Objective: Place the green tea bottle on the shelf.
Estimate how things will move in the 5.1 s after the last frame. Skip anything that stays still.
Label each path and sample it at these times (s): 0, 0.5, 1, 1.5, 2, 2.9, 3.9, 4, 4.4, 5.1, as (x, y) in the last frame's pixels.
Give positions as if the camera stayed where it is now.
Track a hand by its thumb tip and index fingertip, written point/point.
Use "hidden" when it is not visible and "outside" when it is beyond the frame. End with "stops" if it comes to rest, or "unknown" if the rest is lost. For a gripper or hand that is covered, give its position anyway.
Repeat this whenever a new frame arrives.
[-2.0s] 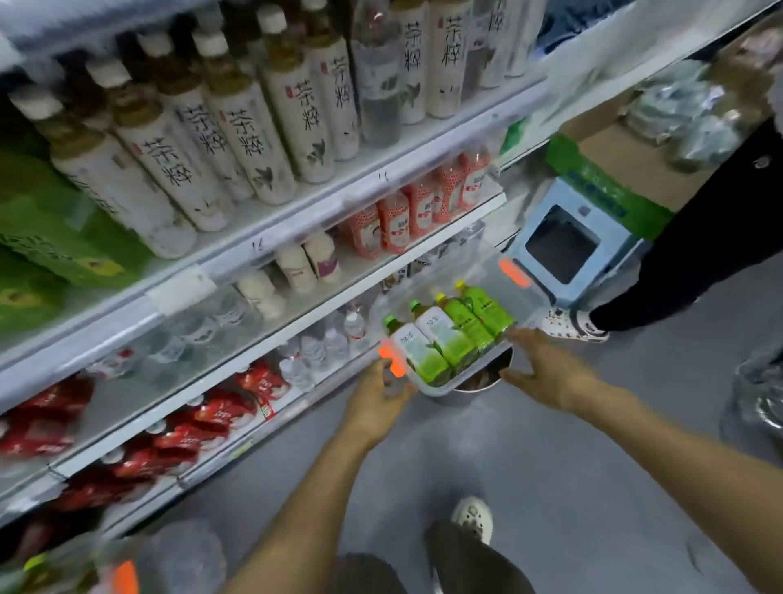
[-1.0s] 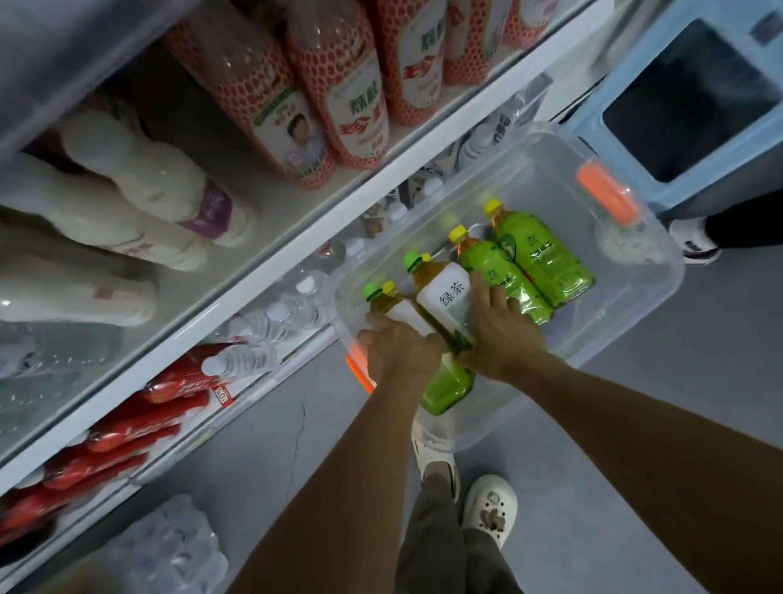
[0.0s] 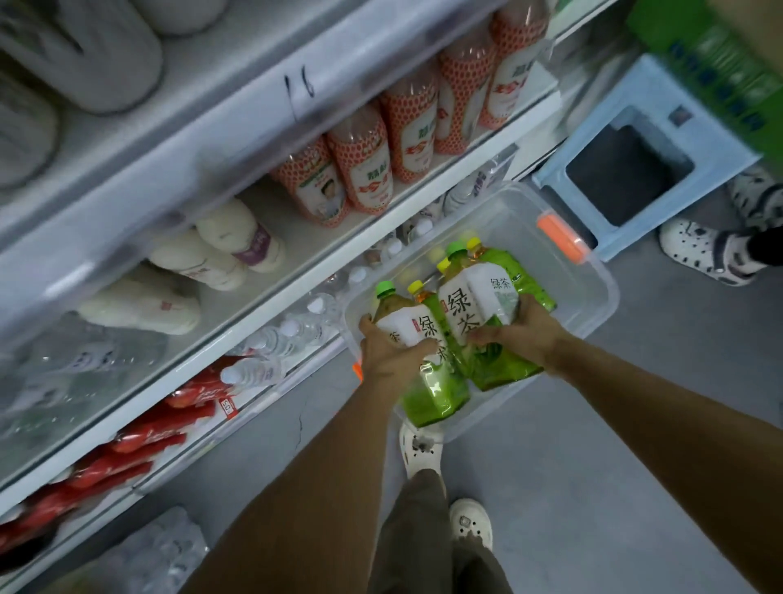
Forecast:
green tea bottle with white label: (418, 358) (329, 525) hidden hidden hidden hidden hidden hidden hidden hidden
green tea bottle with white label: (486, 318) (477, 478) hidden hidden hidden hidden hidden hidden hidden hidden
left hand: (439, 344)/(374, 318) (338, 529)/(297, 454) unknown
right hand: (461, 344)/(485, 311) (484, 586)/(455, 431) unknown

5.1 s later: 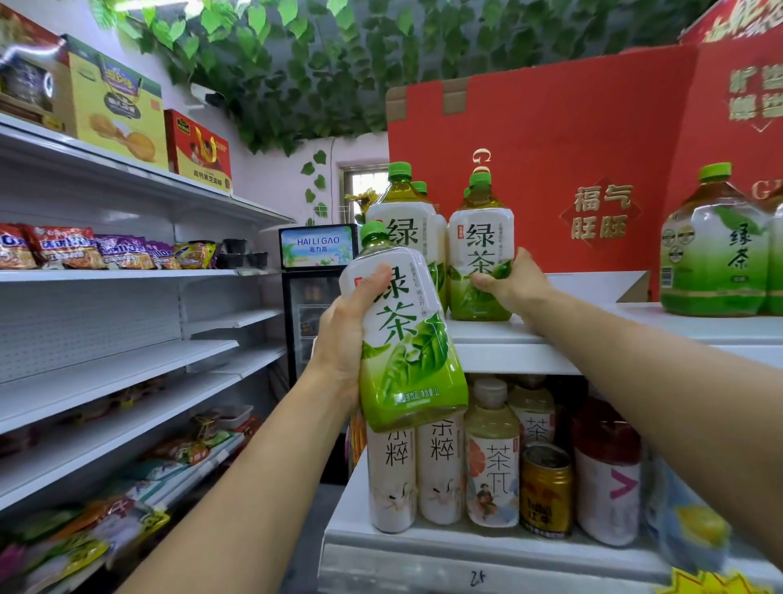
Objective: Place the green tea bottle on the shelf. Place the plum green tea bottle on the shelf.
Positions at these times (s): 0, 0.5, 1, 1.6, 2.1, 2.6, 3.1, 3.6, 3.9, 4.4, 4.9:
green tea bottle with white label: (404, 331) (457, 308) (511, 243) (491, 246) (486, 247) (499, 248) hidden hidden hidden hidden hidden
green tea bottle with white label: (481, 250) (499, 246) hidden hidden hidden hidden hidden hidden hidden hidden hidden
left hand: (397, 274)/(410, 284) (448, 241)/(418, 248) (443, 291)/(359, 247) (434, 295)/(375, 261) (434, 294)/(374, 255) (539, 446)/(470, 351) unknown
right hand: (469, 279)/(496, 260) (427, 361)/(437, 310) (482, 282)/(516, 247) (464, 284)/(493, 261) (465, 284)/(486, 263) (583, 443)/(595, 362) unknown

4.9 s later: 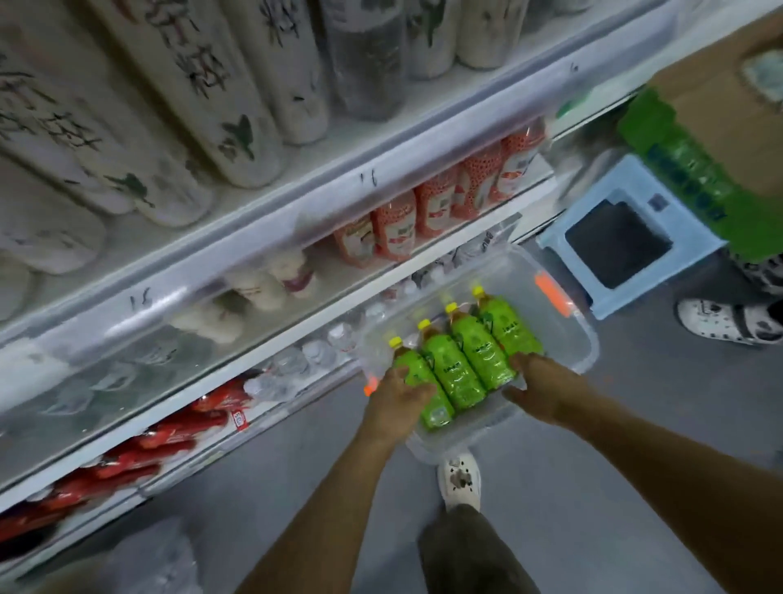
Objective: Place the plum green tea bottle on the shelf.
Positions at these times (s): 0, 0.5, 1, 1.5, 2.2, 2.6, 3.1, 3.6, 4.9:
plum green tea bottle with yellow cap: (422, 385) (424, 381) (425, 382) (424, 386) (415, 413) outside hidden hidden hidden
plum green tea bottle with yellow cap: (508, 326) (504, 324) (502, 325) (515, 330) (485, 383) (395, 521) hidden hidden hidden
left hand: (444, 385)/(413, 374) (436, 382)/(397, 373) (440, 379)/(390, 363) (438, 380)/(391, 365) (424, 416)/(385, 373) outside/(232, 487) unknown
right hand: (501, 389)/(509, 367) (509, 347)/(524, 318) (502, 353)/(522, 311) (508, 346)/(528, 316) (504, 415)/(480, 382) outside/(359, 499) unknown

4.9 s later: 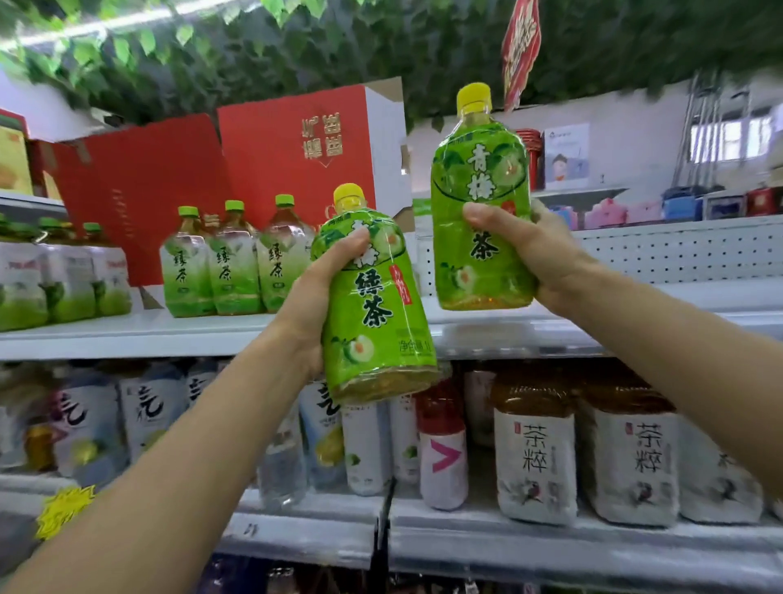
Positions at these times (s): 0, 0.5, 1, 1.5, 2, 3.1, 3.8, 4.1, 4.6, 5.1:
plum green tea bottle with yellow cap: (371, 300) (353, 288) (354, 287) (363, 262) (454, 196) (441, 236) (451, 224) stops
plum green tea bottle with yellow cap: (481, 206) (437, 238) (438, 243) (447, 270) stops
left hand: (376, 236)/(399, 258) (352, 236)/(374, 248) (355, 234)/(375, 250) (362, 210)/(379, 221) (448, 175)/(428, 162) (420, 237)/(422, 228) (655, 434)/(613, 370) outside outside outside
right hand: (462, 215)/(475, 204) (418, 245)/(448, 229) (436, 257)/(438, 249) (373, 246)/(390, 239) (428, 272)/(463, 220) (412, 287)/(433, 272) (696, 449)/(692, 391) outside outside unknown

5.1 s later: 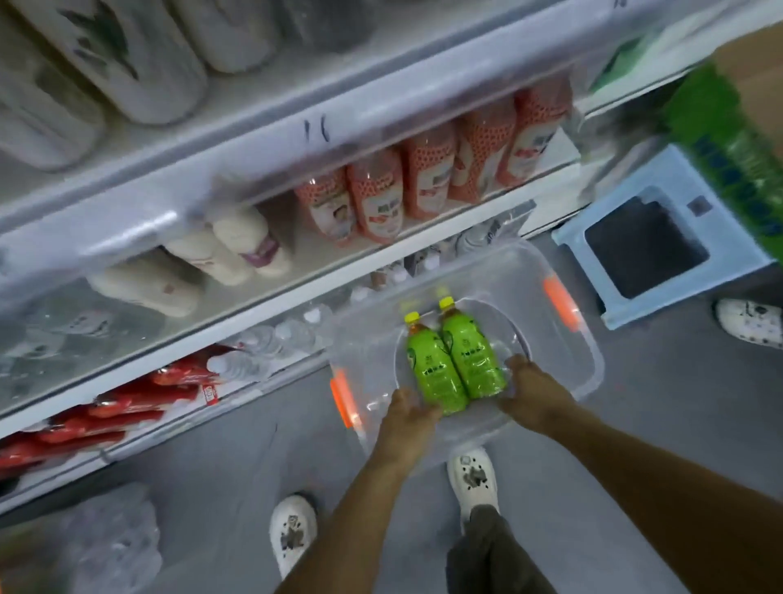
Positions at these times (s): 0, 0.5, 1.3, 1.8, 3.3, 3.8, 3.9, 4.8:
plum green tea bottle with yellow cap: (434, 365) (435, 358) (428, 388) outside hidden hidden hidden hidden
plum green tea bottle with yellow cap: (471, 350) (466, 340) (485, 361) (327, 567) hidden hidden hidden hidden
left hand: (448, 404)/(428, 395) (461, 366)/(415, 326) (450, 376)/(383, 337) outside/(141, 517) unknown
right hand: (494, 400)/(509, 373) (454, 369)/(489, 323) (468, 373)/(500, 335) outside/(331, 500) unknown

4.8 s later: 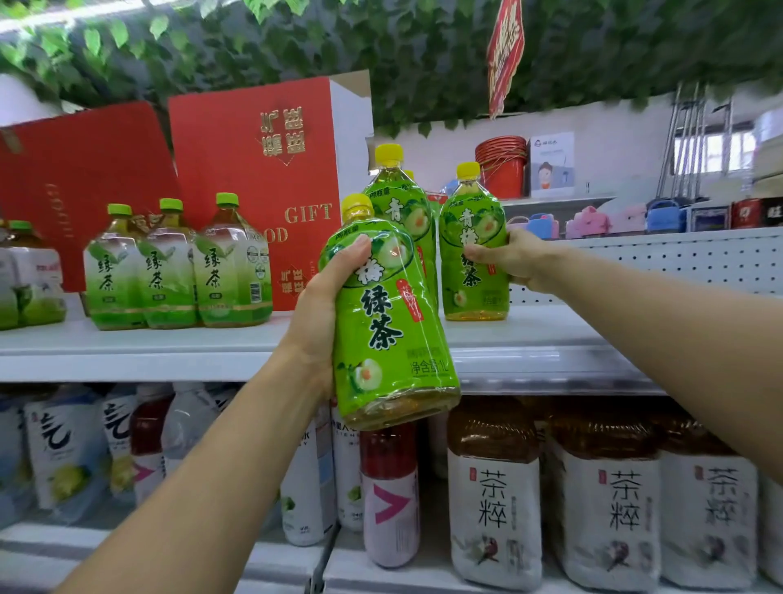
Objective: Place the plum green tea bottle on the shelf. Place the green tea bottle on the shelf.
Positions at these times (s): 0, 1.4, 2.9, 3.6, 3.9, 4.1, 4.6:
plum green tea bottle with yellow cap: (387, 318) (577, 189) (549, 241) (570, 283) hidden hidden hidden
left hand: (378, 247)/(409, 260) (442, 258)/(341, 219) (438, 283)/(352, 217) (394, 591)/(330, 487) outside outside outside
right hand: (454, 248)/(468, 248) (539, 211)/(580, 191) (520, 269)/(558, 255) outside/(448, 491) outside outside outside

